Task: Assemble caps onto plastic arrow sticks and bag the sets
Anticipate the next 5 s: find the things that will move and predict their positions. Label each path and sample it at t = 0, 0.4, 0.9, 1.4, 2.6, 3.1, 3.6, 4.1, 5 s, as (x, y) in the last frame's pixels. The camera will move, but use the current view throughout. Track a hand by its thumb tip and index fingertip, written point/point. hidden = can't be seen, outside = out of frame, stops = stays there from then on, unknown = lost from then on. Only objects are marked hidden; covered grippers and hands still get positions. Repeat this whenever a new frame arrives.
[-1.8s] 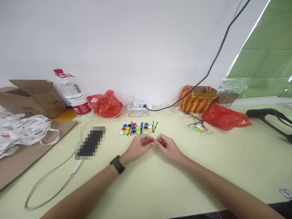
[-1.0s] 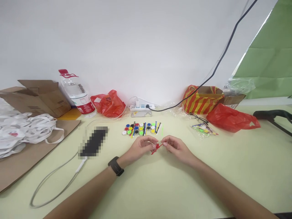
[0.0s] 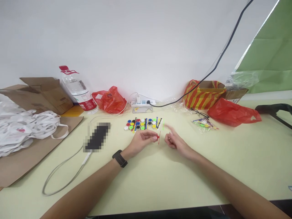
red arrow spinner with cap: (158, 137) (157, 137) (155, 135) (155, 135) (155, 136) (156, 138) (161, 146) (164, 141) (185, 126)
left hand: (158, 139)/(158, 136) (158, 137)/(158, 135) (155, 134)/(158, 133) (155, 133)/(158, 135) (155, 133)/(158, 133) (156, 135)/(159, 136) (162, 145)/(164, 144) (161, 142)/(164, 142) (158, 143)/(161, 135)
right hand: (169, 132)/(163, 142) (176, 124)/(177, 141) (170, 130)/(168, 136) (170, 130)/(168, 134) (168, 131)/(167, 136) (165, 135)/(166, 139) (163, 137)/(166, 140) (167, 137)/(167, 138) (171, 133)/(168, 127)

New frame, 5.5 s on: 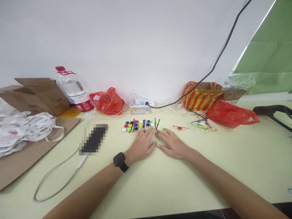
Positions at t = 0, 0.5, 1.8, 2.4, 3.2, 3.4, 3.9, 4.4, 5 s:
yellow round cap: (154, 134) (156, 141) (158, 150) (156, 146) (156, 141) (156, 143) (155, 143) (155, 142) (155, 139)
yellow arrow stick: hidden hidden (159, 137) (161, 133) (158, 136) (154, 142) (153, 143) (153, 142) (155, 141)
left hand: (155, 143)/(158, 131) (158, 144)/(162, 134) (160, 154)/(162, 150) (160, 152)/(159, 147) (158, 146)/(158, 141) (159, 147)/(159, 144) (159, 147)/(160, 145) (158, 146)/(157, 144) (156, 141)/(155, 139)
right hand: (159, 147)/(156, 134) (160, 143)/(157, 132) (163, 141)/(160, 141) (167, 140)/(167, 141) (164, 138)/(163, 139) (162, 143)/(161, 147) (162, 146)/(157, 149) (160, 143)/(160, 145) (165, 135)/(162, 131)

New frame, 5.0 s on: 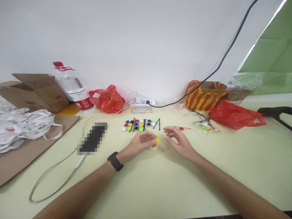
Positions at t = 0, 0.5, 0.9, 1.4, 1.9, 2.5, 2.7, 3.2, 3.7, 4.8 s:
yellow round cap: (157, 141) (157, 139) (157, 140) (155, 137) (158, 141) (160, 143) (171, 139) (174, 135) (178, 131) (178, 131)
yellow arrow stick: (157, 143) (157, 139) (157, 140) (156, 137) (158, 141) (159, 142) (167, 139) (172, 135) (178, 131) (178, 131)
left hand: (157, 142)/(157, 140) (157, 141)/(156, 138) (156, 140)/(156, 136) (155, 138)/(155, 135) (159, 144)/(158, 142) (160, 148)/(161, 143) (158, 145)/(158, 137) (158, 145)/(158, 138) (158, 146)/(161, 140) (158, 146)/(160, 143)
right hand: (166, 137)/(163, 131) (171, 137)/(182, 153) (171, 132)/(174, 146) (183, 120)/(184, 123) (162, 147)/(160, 143) (166, 146)/(164, 147) (170, 141)/(169, 142) (171, 136)/(168, 133) (162, 147)/(158, 138) (164, 142)/(164, 145)

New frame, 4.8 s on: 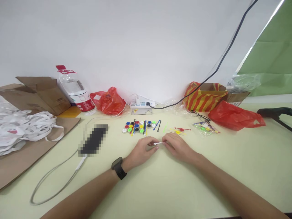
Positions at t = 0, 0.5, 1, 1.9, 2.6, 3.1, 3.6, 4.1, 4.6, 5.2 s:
white round cap: (153, 126) (153, 126) (153, 126) (153, 126) (153, 126) (153, 126) (153, 126) (153, 126) (156, 144) (156, 145)
white arrow stick: (158, 143) (160, 135) (157, 135) (157, 137) (155, 142) (155, 143) (156, 142) (156, 143) (164, 138) (158, 143)
left hand: (158, 147)/(160, 144) (152, 138)/(151, 133) (153, 141)/(153, 138) (155, 140)/(156, 142) (157, 142)/(159, 137) (158, 144)/(159, 143) (158, 145)/(159, 145) (159, 145)/(159, 145) (156, 143)/(155, 139) (155, 145)/(157, 143)
right hand: (165, 143)/(164, 146) (170, 139)/(164, 139) (164, 142)/(159, 136) (165, 139)/(162, 133) (162, 144)/(158, 136) (161, 144)/(159, 138) (162, 144)/(159, 138) (162, 144)/(160, 139) (170, 136)/(180, 148) (162, 141)/(167, 150)

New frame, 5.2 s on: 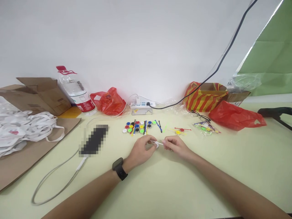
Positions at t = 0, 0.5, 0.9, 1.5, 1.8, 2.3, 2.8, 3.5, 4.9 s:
white round cap: (156, 145) (158, 149) (158, 149) (159, 151) (159, 151) (159, 151) (158, 150) (158, 150) (160, 152)
white arrow stick: (158, 143) (156, 148) (157, 149) (156, 150) (157, 150) (158, 150) (158, 151) (158, 148) (157, 150)
left hand: (156, 145)/(157, 143) (159, 152)/(159, 149) (159, 152)/(159, 150) (157, 150)/(157, 153) (157, 151)/(157, 153) (158, 151)/(158, 153) (151, 137)/(153, 140) (159, 151)/(157, 151) (161, 151)/(158, 153)
right hand: (162, 141)/(167, 150) (161, 143)/(164, 144) (164, 146)/(163, 143) (165, 149)/(163, 150) (163, 150)/(163, 152) (163, 146)/(164, 148) (173, 128)/(172, 138) (166, 136)/(166, 139) (160, 156)/(165, 158)

